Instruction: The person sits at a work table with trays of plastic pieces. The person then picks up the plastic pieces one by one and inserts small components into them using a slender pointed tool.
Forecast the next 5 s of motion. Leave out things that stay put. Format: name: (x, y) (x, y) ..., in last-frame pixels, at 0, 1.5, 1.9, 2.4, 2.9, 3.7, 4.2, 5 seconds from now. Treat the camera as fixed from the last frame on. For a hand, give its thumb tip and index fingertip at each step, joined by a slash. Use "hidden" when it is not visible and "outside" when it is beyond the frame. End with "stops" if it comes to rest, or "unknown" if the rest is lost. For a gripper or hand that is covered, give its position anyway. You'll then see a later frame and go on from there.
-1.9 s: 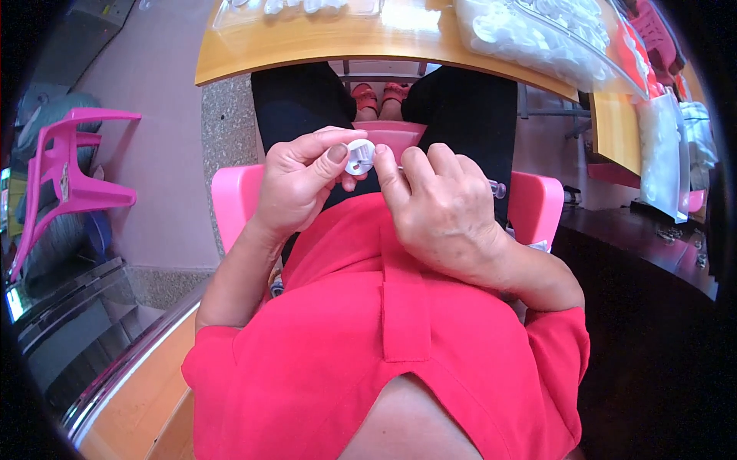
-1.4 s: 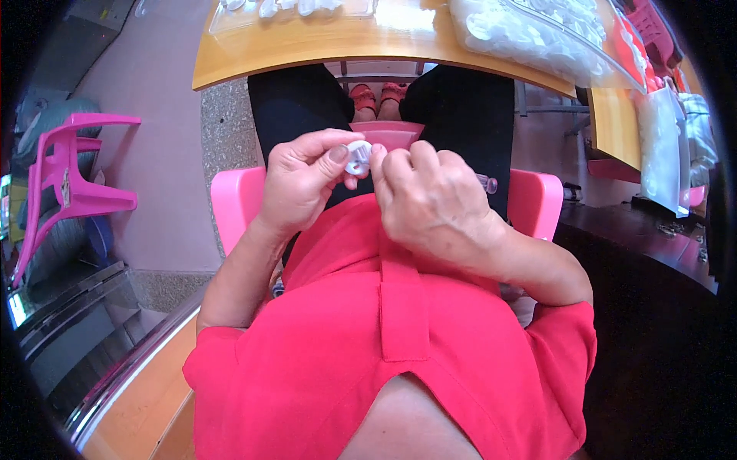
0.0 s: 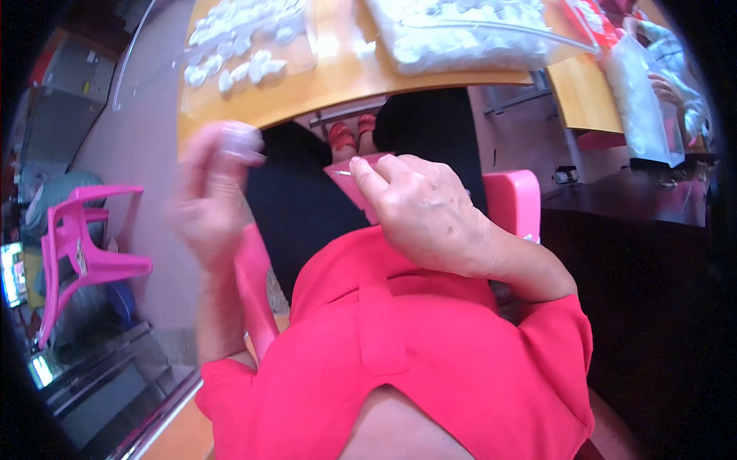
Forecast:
slender pointed tool with clear handle: (401, 184) (453, 189) (417, 185) (342, 232) (341, 240) (340, 240) (339, 238) (349, 230)
round white plastic piece: hidden outside (335, 183) (287, 228) (278, 227) (283, 232) (285, 230) (292, 220)
left hand: (227, 158)/(221, 135) outside (320, 184)/(330, 166) (290, 247)/(283, 210) (283, 244)/(277, 210) (281, 249)/(281, 209) (289, 245)/(281, 212) (282, 229)/(285, 200)
right hand: (385, 202)/(368, 174) (436, 199)/(422, 182) (389, 180)/(361, 154) (304, 219)/(286, 201) (340, 239)/(300, 218) (339, 245)/(300, 219) (333, 242)/(298, 219) (341, 236)/(312, 207)

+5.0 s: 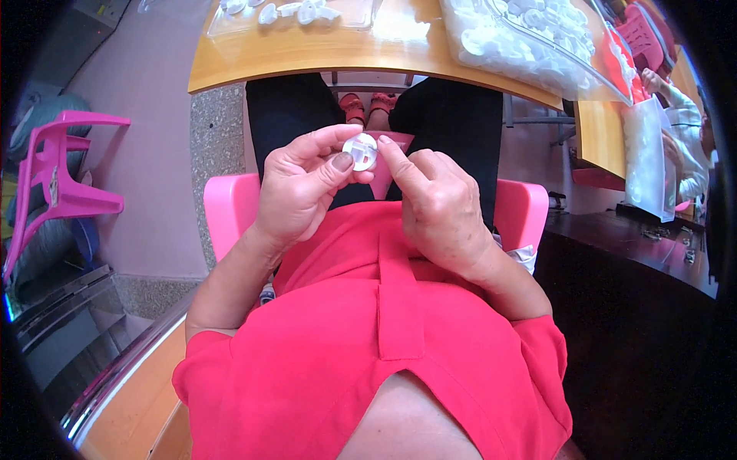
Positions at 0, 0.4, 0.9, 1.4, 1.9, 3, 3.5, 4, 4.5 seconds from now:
slender pointed tool with clear handle: (424, 182) (426, 182) (429, 183) (447, 178) (448, 181) (430, 188) (428, 172) stops
round white plastic piece: (360, 152) (362, 157) (363, 162) (378, 167) (379, 151) (371, 156) (363, 149) (369, 162) (367, 163)
left hand: (345, 159)/(356, 127) (353, 165)/(363, 134) (358, 168)/(366, 140) (371, 172)/(382, 150) (369, 163)/(378, 125) (375, 170)/(379, 140) (351, 145)/(367, 130) (360, 153)/(377, 144) (361, 151)/(376, 147)
right hand: (408, 187)/(389, 144) (405, 192)/(392, 146) (398, 186)/(390, 149) (415, 184)/(406, 154) (425, 187)/(410, 148) (404, 181)/(398, 154) (397, 183)/(395, 148) (401, 190)/(399, 160) (400, 188)/(403, 171)

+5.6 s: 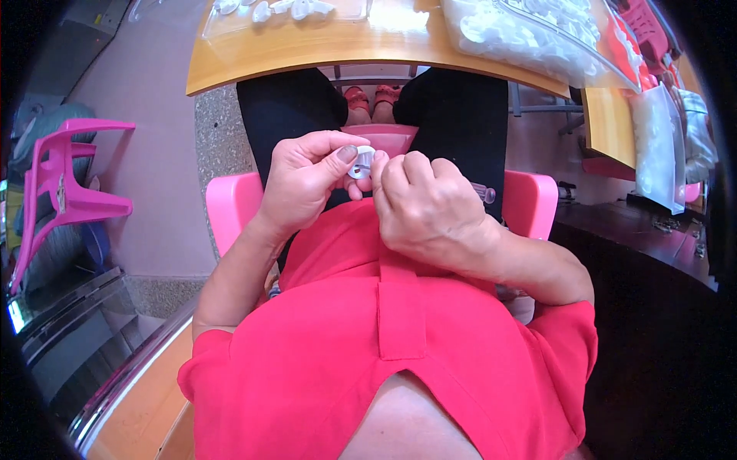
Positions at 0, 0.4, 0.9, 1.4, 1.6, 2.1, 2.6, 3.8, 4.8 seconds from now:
slender pointed tool with clear handle: (425, 181) (437, 169) (442, 168) (447, 168) (446, 163) (477, 164) (555, 139) (551, 132) (407, 181)
round white plastic piece: (360, 162) (362, 142) (373, 137) (375, 144) (374, 147) (417, 148) hidden hidden hidden
round white plastic piece: hidden hidden hidden hidden hidden hidden hidden (545, 7) (339, 157)
left hand: (353, 150)/(369, 146) (343, 130)/(363, 124) (354, 129)/(371, 121) (360, 137)/(375, 127) (357, 138)/(374, 128) (411, 143)/(419, 139) unknown
right hand: (388, 189)/(397, 168) (412, 175)/(407, 139) (417, 171)/(416, 137) (421, 175)/(415, 140) (402, 175)/(418, 160) (440, 179)/(449, 165) (539, 146)/(537, 126) (530, 101)/(513, 84) (398, 190)/(371, 149)

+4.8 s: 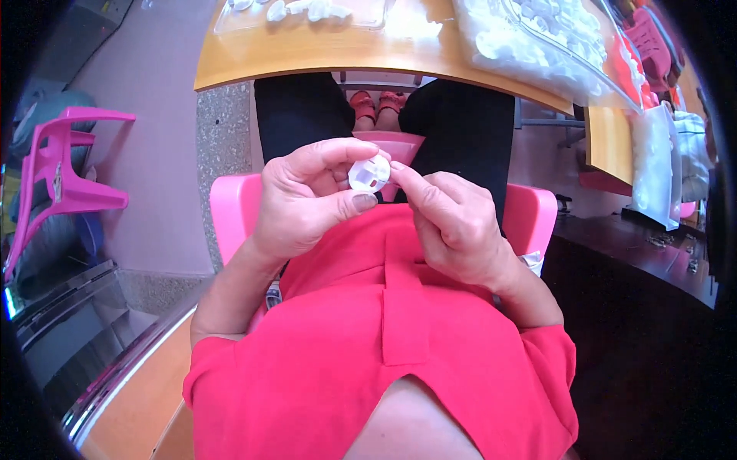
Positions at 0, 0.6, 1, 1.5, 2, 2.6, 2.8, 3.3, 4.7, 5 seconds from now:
slender pointed tool with clear handle: (432, 199) (440, 205) (438, 210) (439, 208) (440, 208) (439, 207) (435, 203) (440, 199) (452, 197) (450, 195)
round white plastic piece: (370, 172) (378, 178) (377, 183) (375, 184) (376, 185) (377, 181) (374, 179) (378, 173) (388, 173) (387, 167)
left hand: (369, 206)/(373, 150) (378, 207)/(380, 149) (378, 206)/(380, 154) (378, 209)/(378, 156) (378, 204)/(381, 155) (380, 203)/(380, 154) (378, 199)/(377, 152) (378, 192)/(381, 154) (374, 172)/(388, 151) (370, 166)/(384, 143)
right hand: (420, 207)/(401, 166) (429, 210)/(406, 169) (429, 217)/(407, 176) (421, 213)/(404, 176) (422, 215)/(407, 177) (423, 213)/(403, 172) (423, 202)/(394, 169) (417, 198)/(394, 164) (427, 202)/(419, 161) (422, 201)/(418, 161)

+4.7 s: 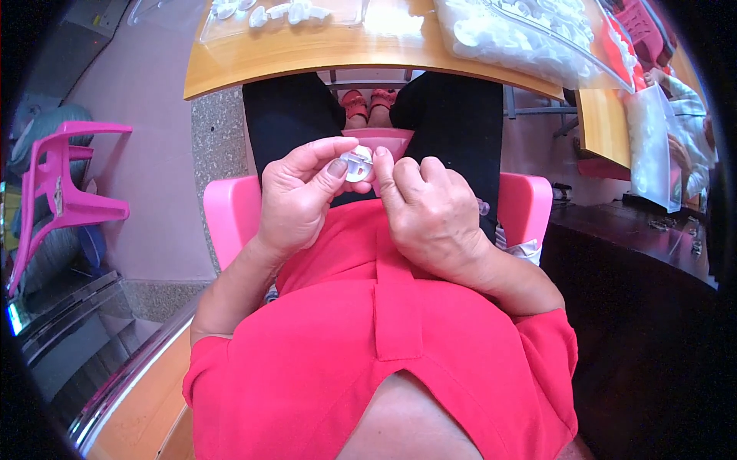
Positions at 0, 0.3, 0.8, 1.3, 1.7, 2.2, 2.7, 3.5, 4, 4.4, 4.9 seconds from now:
slender pointed tool with clear handle: (423, 184) (420, 181) (417, 181) (423, 187) (432, 181) (426, 181) (409, 187) (407, 186) (417, 187) (412, 163) (415, 173)
round white plastic piece: (356, 164) (353, 158) (350, 164) (357, 171) (363, 168) (361, 168) (344, 155) (343, 158) (356, 162) (342, 158) (347, 169)
left hand: (341, 164)/(355, 142) (337, 158)/(349, 135) (337, 166)/(347, 141) (343, 166)/(355, 148) (347, 163)/(365, 145) (348, 165)/(361, 146) (336, 161)/(344, 129) (335, 163)/(342, 132) (357, 168)/(362, 145) (330, 155)/(343, 137) (333, 160)/(353, 148)
right hand: (398, 191)/(385, 150) (392, 189)/(384, 150) (389, 186)/(378, 147) (391, 191)/(394, 163) (405, 190)/(398, 150) (403, 189)/(393, 157) (392, 192)/(378, 155) (381, 193)/(374, 152) (389, 184)/(384, 157) (389, 182)/(375, 142) (389, 194)/(379, 158)

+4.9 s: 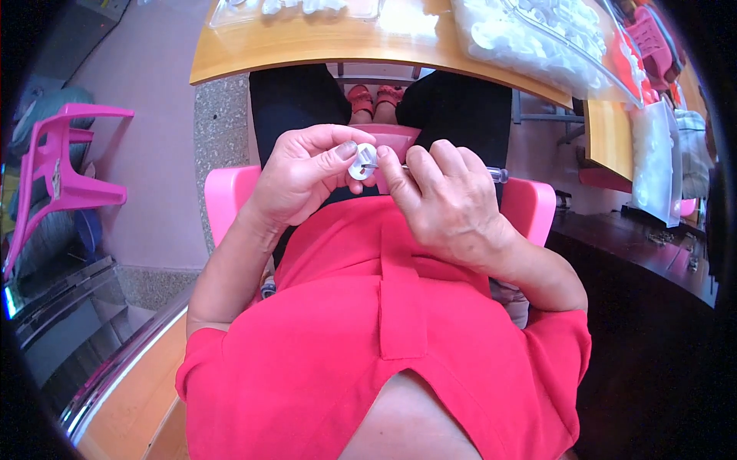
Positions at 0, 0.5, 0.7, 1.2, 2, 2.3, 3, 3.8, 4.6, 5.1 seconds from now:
slender pointed tool with clear handle: (433, 170) (431, 180) (428, 177) (434, 170) (438, 168) (455, 166) (539, 163) (556, 167) (640, 156) (577, 166)
round white plastic piece: hidden hidden hidden hidden hidden hidden hidden hidden (644, 57) (530, 124)
left hand: (350, 151)/(370, 140) (361, 160)/(375, 155) (359, 161)/(373, 156) (352, 149)/(377, 149) (361, 153)/(378, 147) (339, 131)/(373, 129) unknown
right hand: (405, 189)/(398, 151) (404, 196)/(396, 167) (394, 203)/(398, 180) (403, 188)/(400, 152) (409, 194)/(403, 170) (440, 187)/(434, 151) (518, 176)/(516, 150) (540, 185)/(539, 163) (631, 124)/(621, 90) (558, 140)/(548, 108)

